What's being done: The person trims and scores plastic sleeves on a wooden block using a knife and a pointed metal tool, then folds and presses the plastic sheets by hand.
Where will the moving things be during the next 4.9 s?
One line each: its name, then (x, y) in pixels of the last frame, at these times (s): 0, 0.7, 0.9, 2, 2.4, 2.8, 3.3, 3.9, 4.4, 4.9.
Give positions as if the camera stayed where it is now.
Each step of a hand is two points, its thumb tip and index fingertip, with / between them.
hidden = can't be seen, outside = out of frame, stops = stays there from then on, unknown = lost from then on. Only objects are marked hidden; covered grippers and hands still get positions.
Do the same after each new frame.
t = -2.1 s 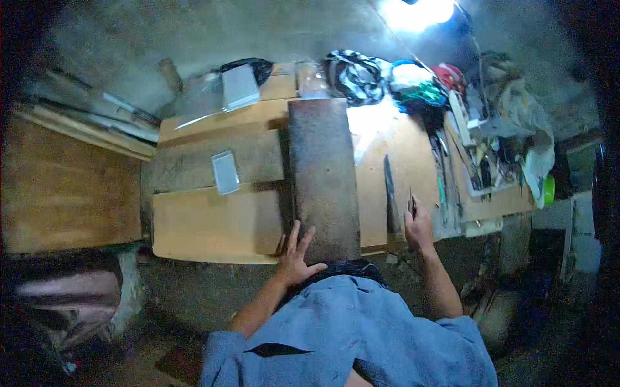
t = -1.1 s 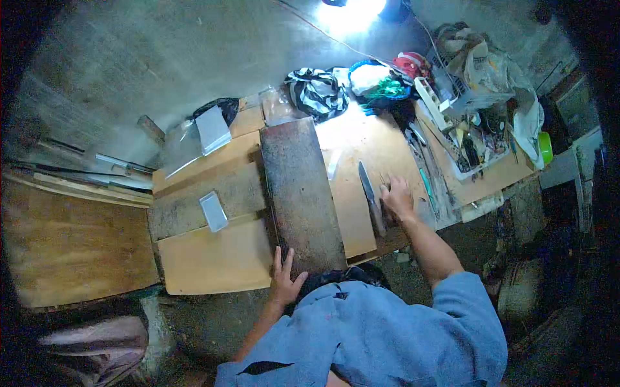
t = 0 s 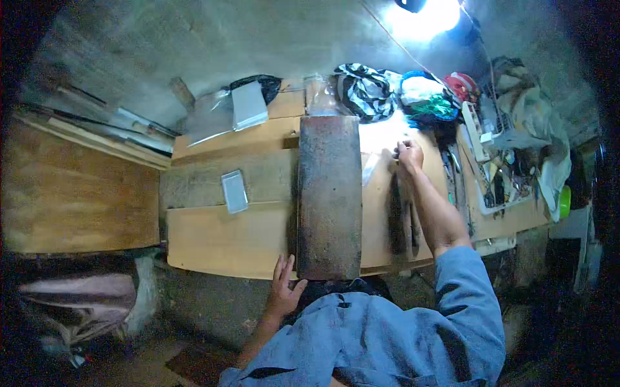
small clear plastic sleeve: (395, 143) (403, 174) (395, 216) (342, 244) (345, 257) (345, 252) (341, 251) (336, 240) (332, 249) (332, 249)
small clear plastic sleeve: hidden hidden hidden (387, 192) (351, 248) (352, 248) (349, 248) (389, 230) (349, 245) (342, 263)
left hand: (306, 281)/(292, 256) (312, 272)/(303, 247) (324, 262)/(319, 240) (326, 248)/(326, 240) (339, 252)/(336, 239) (336, 249)/(331, 230) (327, 245)/(323, 230) (322, 239)/(316, 227) (321, 255)/(318, 244) (323, 255)/(329, 260)
right hand: (399, 141)/(401, 144) (412, 180)/(409, 178) (408, 211)/(404, 208) (399, 199)/(398, 198) (365, 244)/(361, 239) (367, 245)/(364, 244) (363, 251)/(360, 246) (403, 229)/(401, 224) (369, 243)/(367, 238) (360, 258)/(359, 252)

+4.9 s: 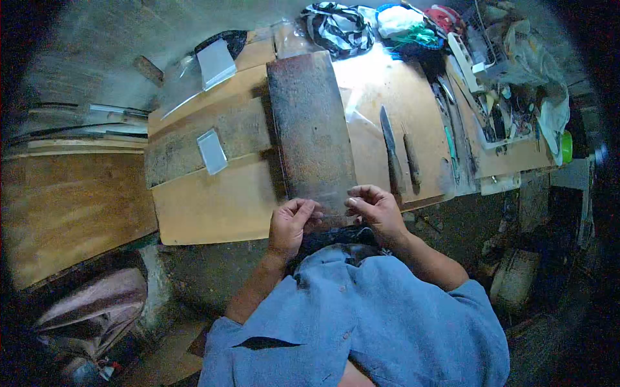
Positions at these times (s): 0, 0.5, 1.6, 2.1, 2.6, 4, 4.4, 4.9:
large kitchen knife: (390, 148) (390, 148) (390, 148) (390, 148) (390, 149) (337, 217) (342, 226) (320, 229)
small clear plastic sleeve: (332, 208) (329, 211) (339, 218) (325, 212) (300, 205) (290, 203) (291, 202) (320, 232)
left hand: (310, 201)/(318, 206) (301, 205)/(307, 208) (333, 216)/(335, 220) (318, 211)/(322, 218) (291, 206)/(297, 215) (281, 205)/(288, 215) (281, 205)/(290, 214) (324, 241)/(324, 242)
right hand: (352, 200)/(351, 194) (354, 206)/(353, 198) (347, 217)/(345, 212) (378, 170)/(390, 152) (399, 177)/(406, 158) (399, 235)/(386, 211) (402, 244)/(388, 217) (379, 231)/(364, 215)

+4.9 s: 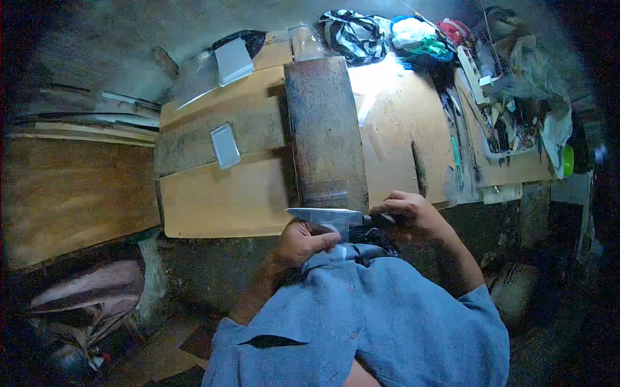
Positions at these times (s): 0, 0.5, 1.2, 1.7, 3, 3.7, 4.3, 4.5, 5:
large kitchen knife: (341, 217) (369, 163) (379, 155) (380, 160) (350, 214) (344, 211) (357, 158) (325, 166) (366, 137)
small clear plastic sleeve: (332, 227) (341, 212) (337, 214) (334, 214) (299, 186) (326, 215) (330, 211) (337, 213) (326, 175)
left hand: (336, 235)/(335, 237) (330, 207)/(332, 208) (315, 212)/(319, 211) (306, 207)/(309, 206) (292, 196)/(297, 202) (329, 223)/(332, 224) (333, 229)/(331, 231) (344, 233)/(344, 232) (305, 168)/(298, 159)
right hand: (389, 228)/(375, 212) (363, 224)/(365, 190) (357, 212)/(366, 198) (360, 215)/(370, 200) (396, 235)/(395, 220) (379, 227)/(379, 211) (377, 195)/(378, 186) (345, 208)/(347, 195) (347, 171)/(356, 165)

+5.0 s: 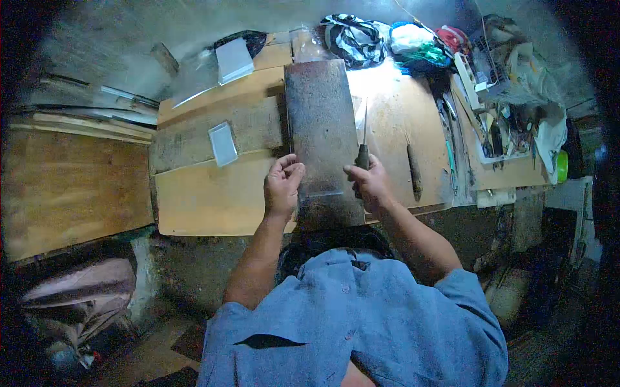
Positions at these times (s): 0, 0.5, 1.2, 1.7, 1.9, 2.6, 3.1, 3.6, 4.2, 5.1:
large kitchen knife: (365, 135) (383, 147) (376, 161) (381, 159) (382, 160) (370, 158) (374, 170) (361, 209) (346, 209) (354, 182)
small clear plastic sleeve: (325, 194) (325, 194) (321, 197) (336, 216) (341, 213) (345, 217) (339, 205) (308, 185) (328, 212) (338, 209)
left hand: (303, 166)/(296, 158) (307, 189)/(287, 181) (300, 195)/(298, 198) (308, 201)/(308, 202) (312, 205)/(313, 204) (336, 215)/(335, 220) (321, 199)/(326, 209) (293, 186)/(298, 195) (328, 215)/(329, 217) (335, 206)/(337, 208)
right hand: (344, 171)/(353, 165) (367, 176)/(377, 175) (365, 192)/(370, 187) (360, 208)/(363, 195) (362, 210)/(365, 193) (358, 216)/(365, 200) (378, 209)/(380, 196) (395, 236)/(394, 219) (377, 228)/(377, 215) (346, 223)/(349, 205)

